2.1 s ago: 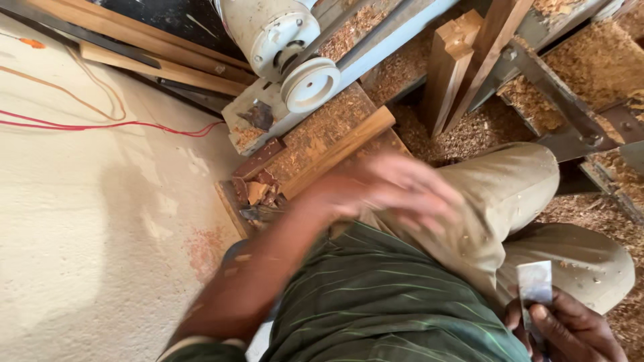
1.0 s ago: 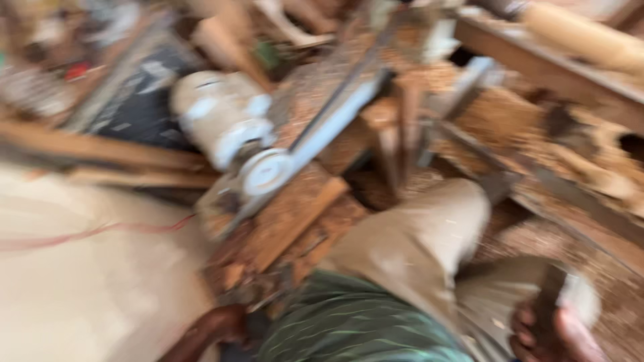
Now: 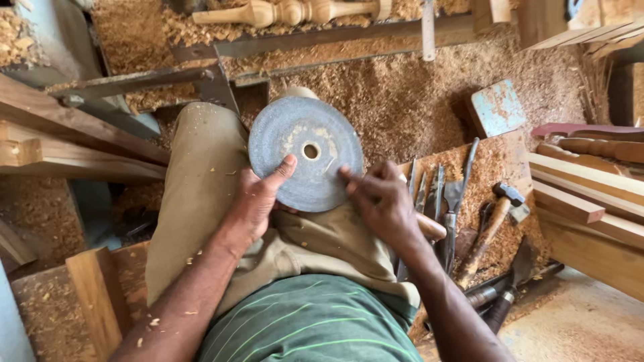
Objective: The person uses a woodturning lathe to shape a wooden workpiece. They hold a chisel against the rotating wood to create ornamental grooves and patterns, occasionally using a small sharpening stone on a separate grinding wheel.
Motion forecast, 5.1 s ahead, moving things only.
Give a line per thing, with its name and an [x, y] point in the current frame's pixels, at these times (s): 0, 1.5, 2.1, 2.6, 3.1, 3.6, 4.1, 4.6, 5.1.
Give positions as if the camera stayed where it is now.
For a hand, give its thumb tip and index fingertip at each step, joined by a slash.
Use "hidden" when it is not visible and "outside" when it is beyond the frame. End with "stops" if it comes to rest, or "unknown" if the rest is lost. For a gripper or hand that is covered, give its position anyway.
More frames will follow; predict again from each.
flat chisel with wooden handle and blue collar: [394, 205] [387, 206] [383, 208] [380, 211] [388, 206] [387, 205] [403, 192] [395, 191] [392, 201]
round grey grinding wheel: [306, 154] [297, 164] [298, 168] [303, 163] [302, 163] [303, 160] [302, 160] [297, 163] [306, 166]
left hand: [287, 162]/[288, 153] [277, 164]/[288, 170] [275, 159]/[284, 159] [277, 153]/[286, 151] [277, 155]/[286, 159] [287, 157]/[295, 165] [288, 161]/[291, 172] [291, 163]/[290, 182] [290, 164]/[292, 178]
right hand: [349, 194]/[345, 176] [350, 180]/[352, 173] [340, 181]/[332, 177] [334, 180]/[331, 171] [342, 178]/[332, 171] [345, 182]/[337, 169] [341, 182]/[334, 168] [344, 184]/[336, 174] [338, 182]/[336, 173]

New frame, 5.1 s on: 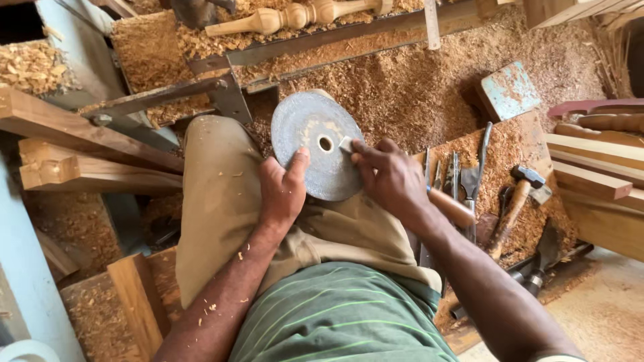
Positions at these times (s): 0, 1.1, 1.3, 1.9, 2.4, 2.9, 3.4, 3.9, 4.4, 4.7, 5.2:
flat chisel with wooden handle and blue collar: [408, 184] [461, 160] [447, 171] [394, 195] [389, 196] [366, 207] [328, 174] [295, 121] [272, 33] [279, 3] outside
round grey grinding wheel: [320, 146] [273, 187] [166, 332] hidden hidden hidden hidden hidden hidden hidden hidden
left hand: [304, 152]/[307, 165] [253, 202]/[247, 234] outside/[153, 337] outside [189, 330]/[180, 318] [279, 213]/[285, 211] [253, 148]/[253, 137] [238, 73]/[247, 85] outside outside outside
right hand: [353, 167]/[350, 158] [431, 169]/[426, 148] [425, 163]/[422, 143] [369, 208]/[357, 169] [351, 211]/[335, 172] [320, 230]/[303, 192] [277, 171]/[273, 127] [259, 119]/[263, 55] [254, 20]/outside outside outside

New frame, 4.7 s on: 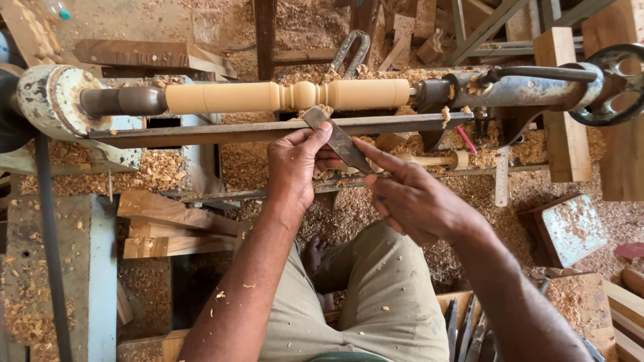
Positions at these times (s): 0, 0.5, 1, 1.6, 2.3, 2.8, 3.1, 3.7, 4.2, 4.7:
flat chisel with wooden handle and blue collar: [374, 175] [375, 162] [358, 177] [327, 190] [325, 204] [304, 199] [292, 196] [263, 191] [237, 184] [232, 183]
left hand: [326, 126]/[330, 133] [320, 122]/[324, 130] [317, 124]/[321, 131] [305, 126]/[308, 131] [320, 142]/[336, 157] [309, 134]/[323, 153] [303, 133]/[315, 153] [289, 131]/[298, 154] [280, 138]/[279, 169] [281, 142]/[276, 165]
right hand: [370, 180]/[361, 141] [367, 161]/[352, 128] [349, 181]/[347, 139] [317, 198]/[333, 157] [328, 187]/[318, 212] [310, 181]/[296, 208] [296, 179]/[277, 203] [271, 174]/[247, 196] [250, 163]/[226, 174] [242, 167]/[225, 163]

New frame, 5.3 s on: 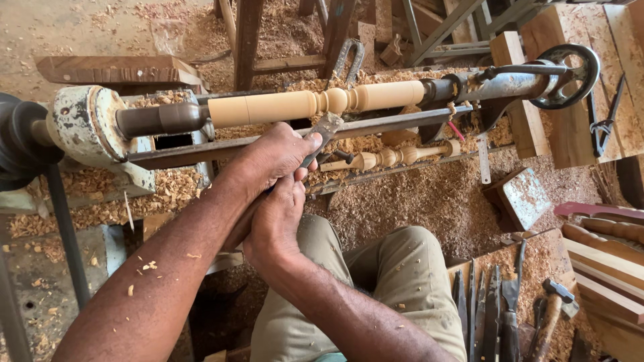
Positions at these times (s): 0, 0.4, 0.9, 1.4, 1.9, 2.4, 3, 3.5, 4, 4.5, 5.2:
flat chisel with wooden handle and blue collar: [278, 182] [294, 189] [332, 195] [344, 196] [319, 194] [296, 185] [296, 179] [296, 179] [312, 180] [349, 173] [380, 145]
left hand: [317, 142]/[311, 167] [326, 139]/[324, 170] [346, 143]/[350, 168] [348, 140]/[357, 164] [338, 136]/[342, 165] [328, 134]/[326, 165] [331, 134]/[327, 163] [329, 131]/[326, 160] [327, 127]/[330, 154] [322, 128]/[328, 134] [318, 109]/[325, 118]
right hand: [293, 174]/[273, 170] [311, 175]/[288, 171] [340, 181]/[325, 200] [349, 180]/[338, 203] [325, 177]/[310, 199] [307, 165]/[284, 181] [312, 167]/[287, 163] [309, 161]/[283, 173] [316, 159]/[299, 185] [354, 179]/[349, 155] [378, 149]/[364, 125]

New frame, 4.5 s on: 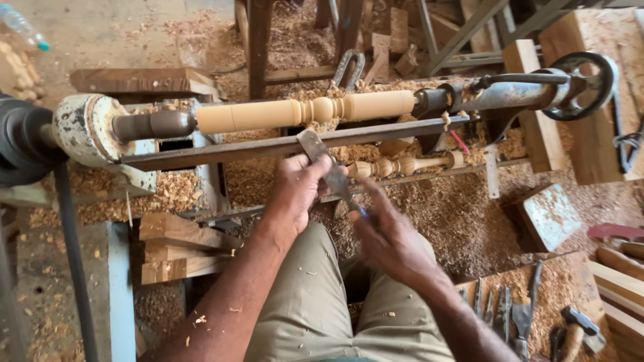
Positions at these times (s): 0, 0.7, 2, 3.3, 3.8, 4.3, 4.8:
flat chisel with wooden handle and blue collar: [352, 206] [383, 181] [351, 209] [378, 204] [355, 211] [329, 218] [363, 214]
left hand: [327, 161]/[333, 167] [324, 144]/[330, 153] [313, 153]/[319, 166] [326, 156]/[332, 169] [316, 155]/[320, 162] [308, 155]/[310, 161] [330, 151]/[334, 159]
right hand: [356, 213]/[352, 188] [380, 186]/[368, 161] [353, 223]/[351, 187] [379, 209]/[362, 176] [353, 219]/[352, 179] [326, 228]/[335, 185] [363, 221]/[366, 180]

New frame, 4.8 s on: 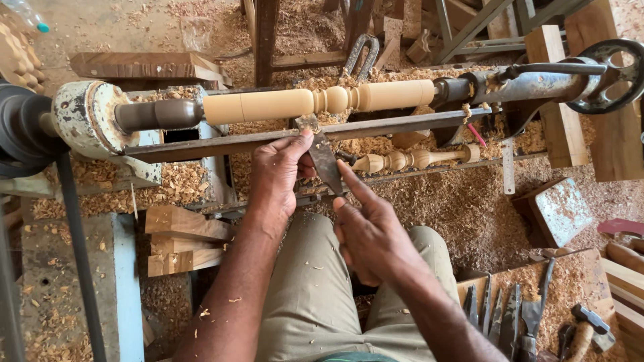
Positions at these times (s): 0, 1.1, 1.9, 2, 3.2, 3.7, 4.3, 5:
flat chisel with wooden handle and blue collar: [340, 197] [365, 175] [319, 193] [312, 194] [365, 195] [328, 188] [302, 178] [365, 193]
left hand: [308, 133]/[312, 141] [307, 132]/[312, 143] [287, 129]/[293, 139] [285, 129]/[289, 138] [362, 135]/[378, 152] [347, 129]/[355, 153] [336, 133]/[335, 163] [369, 138]/[376, 161]
right hand: [336, 203]/[343, 162] [363, 179]/[349, 144] [310, 201]/[317, 160] [303, 202]/[314, 160] [374, 177]/[359, 204] [342, 169]/[317, 190] [323, 168]/[304, 164] [374, 174]/[358, 200]

